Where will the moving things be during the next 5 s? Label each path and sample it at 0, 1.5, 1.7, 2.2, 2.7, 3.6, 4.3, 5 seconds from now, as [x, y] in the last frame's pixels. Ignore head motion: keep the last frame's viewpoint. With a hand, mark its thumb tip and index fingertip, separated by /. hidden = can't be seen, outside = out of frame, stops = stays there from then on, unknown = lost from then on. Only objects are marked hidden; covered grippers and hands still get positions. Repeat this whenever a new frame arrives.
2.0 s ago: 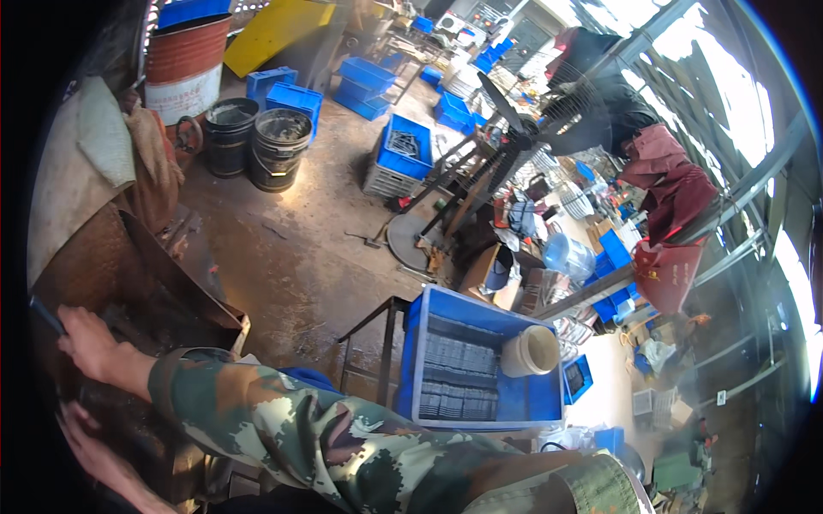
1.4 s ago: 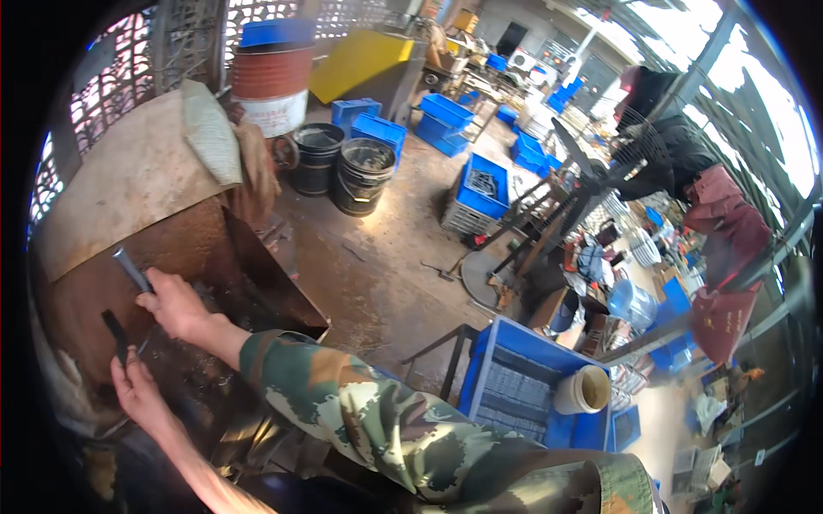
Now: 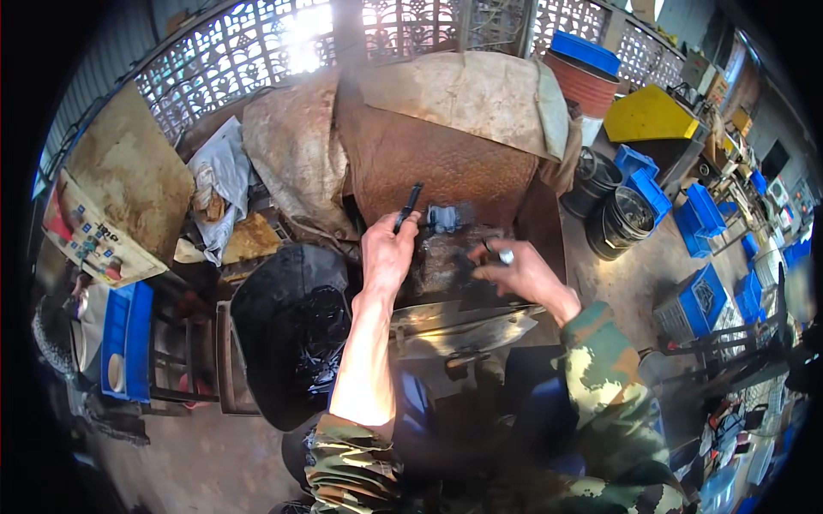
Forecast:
metal lever handle: [494, 257] [493, 341] [493, 341] [493, 341] [493, 341] [493, 341] [493, 341] [502, 310]
dark metal blade blanks: [409, 206] [450, 229] [436, 229] [442, 254] [443, 255] [431, 257] [415, 222] [408, 225]
bunch of ground metal blades: hidden [511, 228] [517, 232] [522, 240] [525, 242] [529, 248] [516, 300] [500, 229]
grey metal blade blank: hidden [483, 240] [491, 244] [497, 253] [501, 257] [506, 263] hidden hidden
left hand: [413, 218]/[412, 218] [458, 242]/[461, 247] [430, 243]/[439, 246] [433, 264]/[441, 259] [434, 263]/[443, 257] [429, 264]/[437, 256] [411, 234]/[412, 229] [416, 229]/[423, 230]
right hand: [479, 275]/[479, 262] [496, 232]/[489, 231] [504, 234]/[495, 236] [507, 243]/[499, 247] [513, 245]/[503, 250] [517, 250]/[509, 259] [504, 304]/[501, 298] [487, 313]/[488, 291]

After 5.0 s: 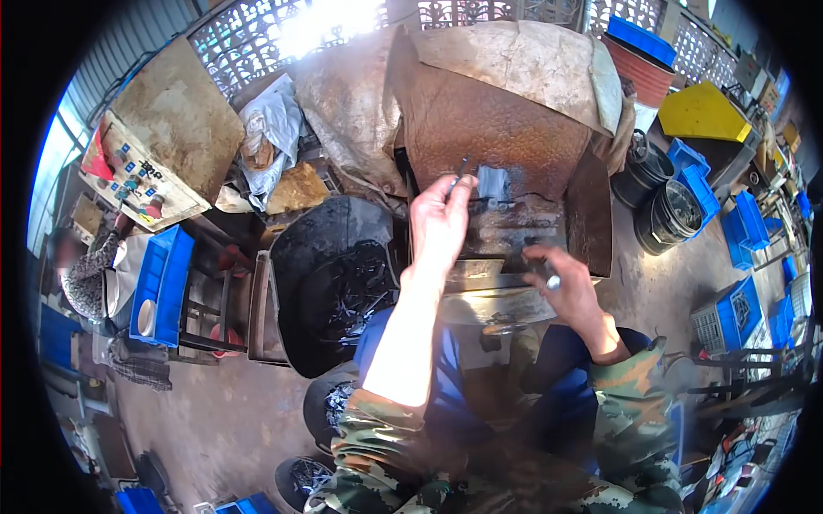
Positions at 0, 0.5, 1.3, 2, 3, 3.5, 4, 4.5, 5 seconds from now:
metal lever handle: [545, 272] [527, 141] hidden hidden hidden [512, 117] [519, 123] stops
dark metal blade blanks: [458, 177] [481, 201] [515, 277] hidden hidden [493, 144] [492, 164] [500, 155] [496, 154]
bunch of ground metal blades: [550, 193] [540, 145] hidden hidden hidden [517, 130] [528, 134] stops
left hand: [465, 181]/[473, 184] [485, 199]/[492, 205] [522, 285]/[523, 287] [509, 325]/[503, 321] [510, 304]/[516, 299] [495, 163]/[500, 165] [492, 174]/[500, 175] [498, 167]/[505, 171] [497, 163]/[503, 169]
right hand: [530, 276]/[533, 252] [515, 147]/[521, 146] [505, 126]/[509, 120] [502, 126]/[506, 126] [506, 125]/[509, 120] [502, 134]/[506, 136] [507, 135]/[512, 133] stops

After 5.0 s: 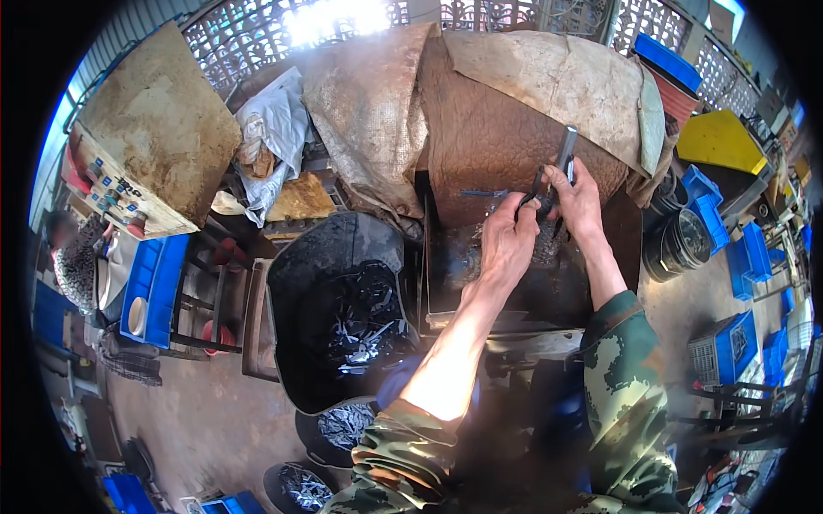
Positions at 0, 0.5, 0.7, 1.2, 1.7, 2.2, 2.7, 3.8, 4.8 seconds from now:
metal lever handle: [563, 155] [562, 154] [561, 153] [561, 154] [560, 154] [561, 154] [561, 154] [553, 364] [553, 364]
dark metal blade blanks: [531, 191] [521, 179] [517, 178] [517, 178] [517, 177] [516, 178] [511, 176] [516, 204] [542, 222]
bunch of ground metal blades: [570, 172] [566, 168] [567, 167] [567, 167] [566, 167] [565, 167] [564, 165] hidden [596, 243]
left hand: [531, 203]/[537, 208] [520, 197]/[529, 201] [517, 196]/[523, 198] [517, 193]/[525, 198] [518, 194]/[525, 199] [518, 193]/[524, 199] [513, 192]/[521, 196] [518, 216]/[512, 217] [542, 242]/[543, 252]

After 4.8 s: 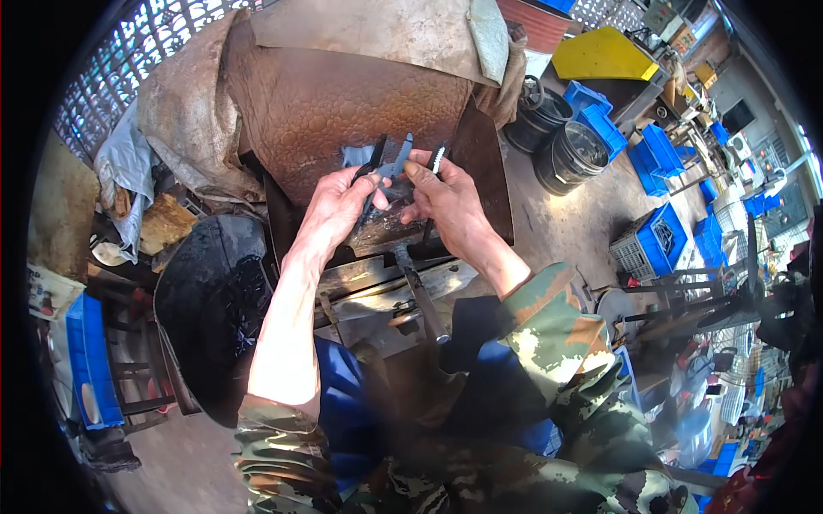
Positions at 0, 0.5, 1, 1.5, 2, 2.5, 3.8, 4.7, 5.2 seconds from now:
metal lever handle: [423, 299] [423, 299] [423, 299] [423, 299] [423, 299] [423, 299] [385, 87] [384, 88] [382, 99]
dark metal blade blanks: [372, 159] [357, 173] [367, 203] [372, 206] [367, 206] hidden hidden hidden hidden
bunch of ground metal blades: [436, 162] [443, 168] [451, 166] [473, 167] [467, 178] hidden [406, 81] [404, 75] [402, 88]
grey metal blade blank: [390, 171] [410, 188] [413, 191] [432, 186] [447, 213] hidden hidden hidden hidden
left hand: [376, 179]/[385, 189] [346, 188]/[351, 185] [352, 214]/[362, 208] [355, 211]/[356, 203] [339, 200]/[342, 190] [327, 190]/[331, 182] [338, 157]/[344, 155] [258, 226]/[262, 219] [249, 379]/[238, 362]
right hand: [410, 165]/[402, 163] [413, 172]/[410, 173] [425, 167]/[416, 173] [452, 160]/[438, 169] [454, 171]/[438, 182] [436, 288]/[423, 276] [375, 88]/[383, 85] [372, 82]/[381, 81] [375, 81]/[380, 83]

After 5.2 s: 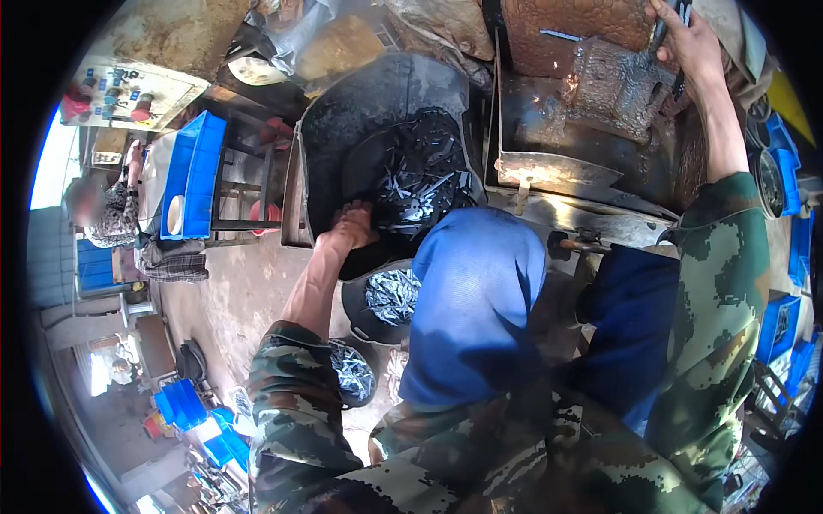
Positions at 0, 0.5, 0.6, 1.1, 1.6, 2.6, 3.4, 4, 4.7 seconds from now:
metal lever handle: [664, 23] [659, 29] [660, 30] [658, 33] [657, 34] [657, 35] [656, 35] [668, 7] [673, 8]
bunch of dark metal blade blanks: hidden hidden hidden hidden [369, 216] [377, 172] [384, 152] [647, 26] [658, 26]
left hand: [377, 233]/[372, 210] [380, 241]/[373, 210] [381, 242]/[373, 211] [381, 247]/[378, 232] [364, 225]/[365, 216] [381, 173]/[383, 173] [384, 158]/[392, 154] [630, 43]/[630, 43] [654, 49]/[653, 50]

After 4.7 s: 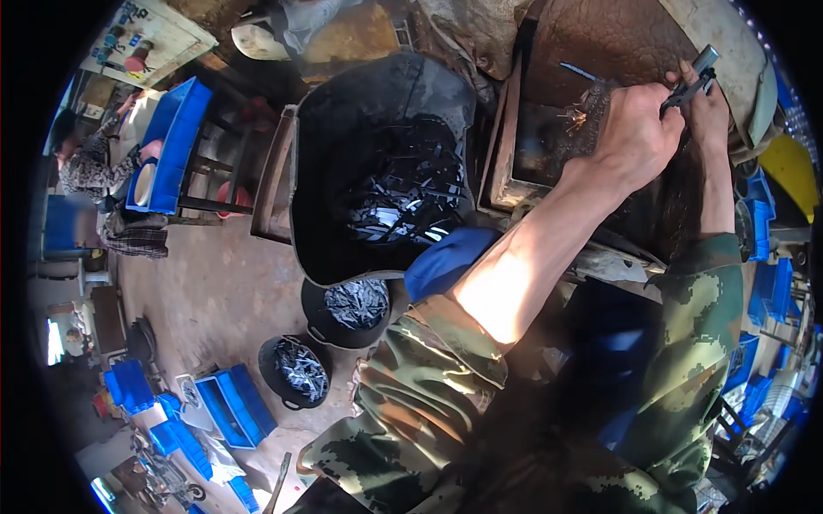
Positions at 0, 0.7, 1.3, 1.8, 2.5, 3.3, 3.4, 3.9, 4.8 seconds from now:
metal lever handle: [694, 71] [711, 74] [698, 139] [644, 272] [634, 292] stops
bunch of ground metal blades: hidden hidden [722, 147] [705, 179] [675, 225] [707, 199] [712, 202] [719, 211] [724, 219]
grey metal blade blank: hidden hidden hidden hidden hidden [675, 155] [679, 166] [685, 193] [691, 197]
bunch of dark metal blade blanks: [684, 91] [695, 81] [674, 60] [651, 92] [599, 143] [663, 132] [673, 143] [625, 123] [601, 150]
left hand: [675, 111]/[672, 110] [684, 99]/[679, 102] [670, 82]/[662, 84] [650, 106]/[633, 108] [586, 144]/[581, 140] [653, 149]/[651, 161] [666, 162]/[664, 173] [610, 130]/[608, 135] [583, 146]/[593, 145]
right hand: [686, 66]/[680, 64] [697, 72]/[695, 78] [695, 125]/[691, 122] [624, 283]/[628, 258] [655, 228]/[646, 219] [694, 179]/[685, 169] [697, 177]/[688, 168] [709, 187]/[693, 182] [717, 194]/[698, 189]

